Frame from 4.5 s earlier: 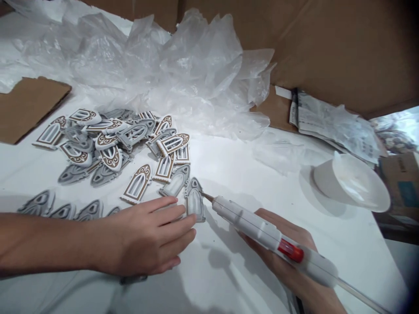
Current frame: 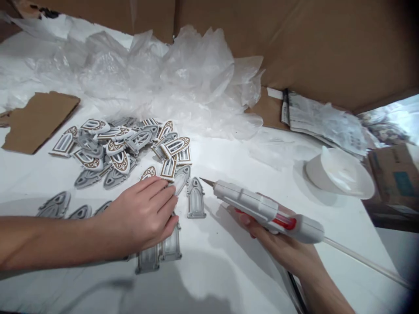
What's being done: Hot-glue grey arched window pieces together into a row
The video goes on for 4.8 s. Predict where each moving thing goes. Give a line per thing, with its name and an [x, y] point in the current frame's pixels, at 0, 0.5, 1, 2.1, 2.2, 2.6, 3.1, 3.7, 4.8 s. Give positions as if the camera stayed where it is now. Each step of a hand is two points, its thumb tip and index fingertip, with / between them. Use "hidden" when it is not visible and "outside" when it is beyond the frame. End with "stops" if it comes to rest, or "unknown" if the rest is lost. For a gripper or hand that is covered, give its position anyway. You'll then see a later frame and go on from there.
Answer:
white hot glue gun: [263, 209] [233, 203] [232, 205] [244, 209] [242, 212] [235, 216] [235, 215] [240, 217] hidden
left hand: [178, 212]/[178, 200] [176, 221]/[184, 208] [176, 219]/[183, 206] [174, 213]/[176, 208] [174, 213]/[176, 207] [174, 213]/[177, 205] [173, 214]/[176, 203] [173, 214]/[176, 203] [171, 215]/[175, 206]
right hand: [239, 210]/[244, 218] [227, 205]/[230, 214] [226, 205]/[231, 217] [230, 213]/[239, 221] [228, 215]/[241, 225] [226, 219]/[238, 231] stops

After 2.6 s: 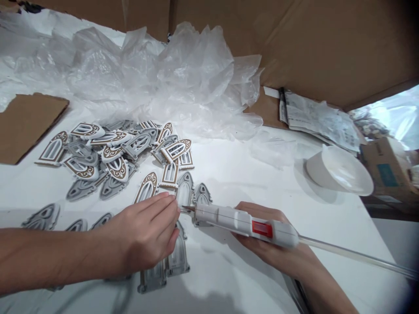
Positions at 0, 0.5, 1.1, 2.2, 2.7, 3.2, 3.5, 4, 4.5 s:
white hot glue gun: [243, 222] [242, 221] [248, 223] hidden [281, 207] [256, 236] [242, 247] [245, 244] [243, 250]
left hand: [179, 224]/[181, 214] [179, 225]/[181, 212] [178, 225]/[180, 212] [176, 227]/[179, 216] [166, 292]/[173, 271] outside outside outside/[180, 293] [157, 308]/[177, 297]

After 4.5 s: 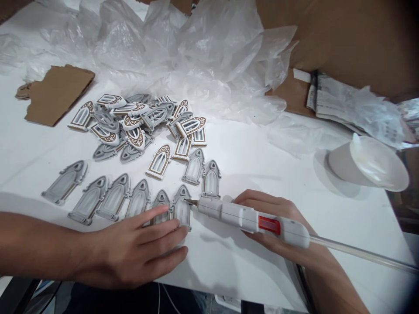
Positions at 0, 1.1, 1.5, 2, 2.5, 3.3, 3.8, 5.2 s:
white hot glue gun: [249, 220] [245, 221] [247, 218] [260, 227] [247, 233] [247, 234] [254, 236] [233, 231]
grey arched window piece: [182, 208] [182, 208] [182, 208] [182, 208] [182, 208] [182, 208] [184, 213] [190, 197]
grey arched window piece: [160, 210] [160, 210] [160, 210] [160, 210] [160, 210] [160, 210] [160, 210] [154, 218]
left hand: [166, 254]/[183, 249] [168, 255]/[181, 248] [167, 256]/[181, 248] [161, 265]/[175, 257] [161, 260]/[175, 253] [162, 260]/[175, 252] [161, 259]/[176, 252] [133, 258]/[147, 246]
right hand: [240, 217]/[240, 222] [237, 220]/[239, 225] [242, 214]/[238, 220] [243, 227]/[246, 232] [243, 234]/[244, 241] [245, 235]/[248, 243] [246, 240]/[249, 245] [223, 228]/[222, 228]

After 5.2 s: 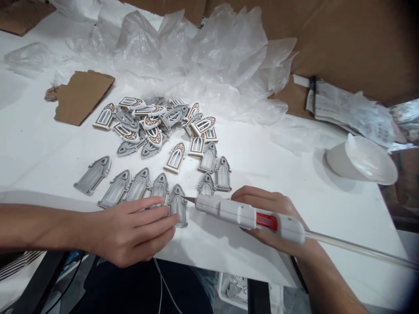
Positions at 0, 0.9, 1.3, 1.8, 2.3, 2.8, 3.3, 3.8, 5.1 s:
white hot glue gun: [247, 216] [237, 221] [232, 221] [232, 225] [233, 225] [235, 222] [244, 229] [239, 231] [247, 232]
left hand: [158, 241]/[170, 231] [162, 232]/[175, 226] [164, 232]/[177, 226] [161, 237]/[177, 230] [160, 240]/[174, 233] [160, 240]/[173, 232] [160, 231]/[169, 223] stops
right hand: [238, 215]/[236, 215] [233, 215]/[229, 213] [234, 210]/[227, 210] [235, 209]/[231, 214] [234, 208]/[231, 214] [238, 208]/[229, 210] [240, 215]/[232, 218] [237, 217]/[231, 228] [241, 219]/[236, 231]

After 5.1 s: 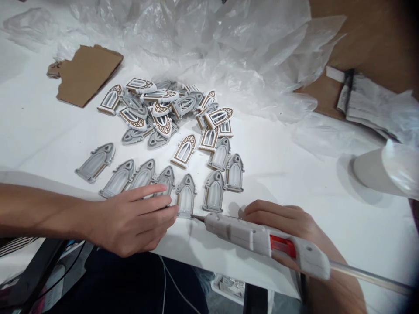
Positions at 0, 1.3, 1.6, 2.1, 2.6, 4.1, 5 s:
white hot glue gun: [261, 241] [237, 223] [224, 220] [216, 222] [215, 222] [231, 220] [228, 229]
left hand: [163, 229]/[172, 220] [148, 225]/[158, 214] [147, 219]/[159, 209] [149, 217]/[161, 209] [147, 217]/[161, 210] [149, 211]/[162, 203] [149, 209]/[159, 200]
right hand: [256, 226]/[246, 237] [241, 209]/[229, 206] [230, 204]/[221, 204] [226, 207]/[218, 206] [225, 205]/[219, 207] [237, 207]/[226, 205] [223, 215]/[226, 225]

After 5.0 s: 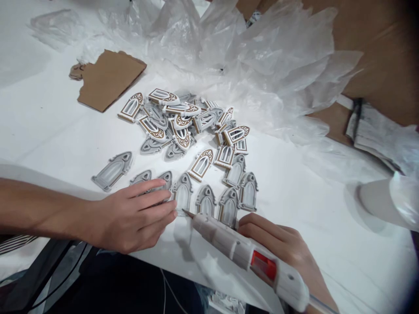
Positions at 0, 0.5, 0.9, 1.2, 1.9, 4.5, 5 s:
white hot glue gun: [244, 253] [246, 257] [252, 259] [253, 260] [291, 246] hidden hidden
left hand: [163, 224]/[174, 216] [163, 225]/[173, 217] [163, 223]/[173, 219] [163, 223]/[173, 219] [163, 224]/[175, 219] [142, 175]/[130, 171] [146, 173]/[131, 173]
right hand: [240, 238]/[240, 248] [243, 240]/[236, 241] [248, 243]/[240, 245] [249, 242]/[240, 245] [261, 231]/[256, 228] unknown

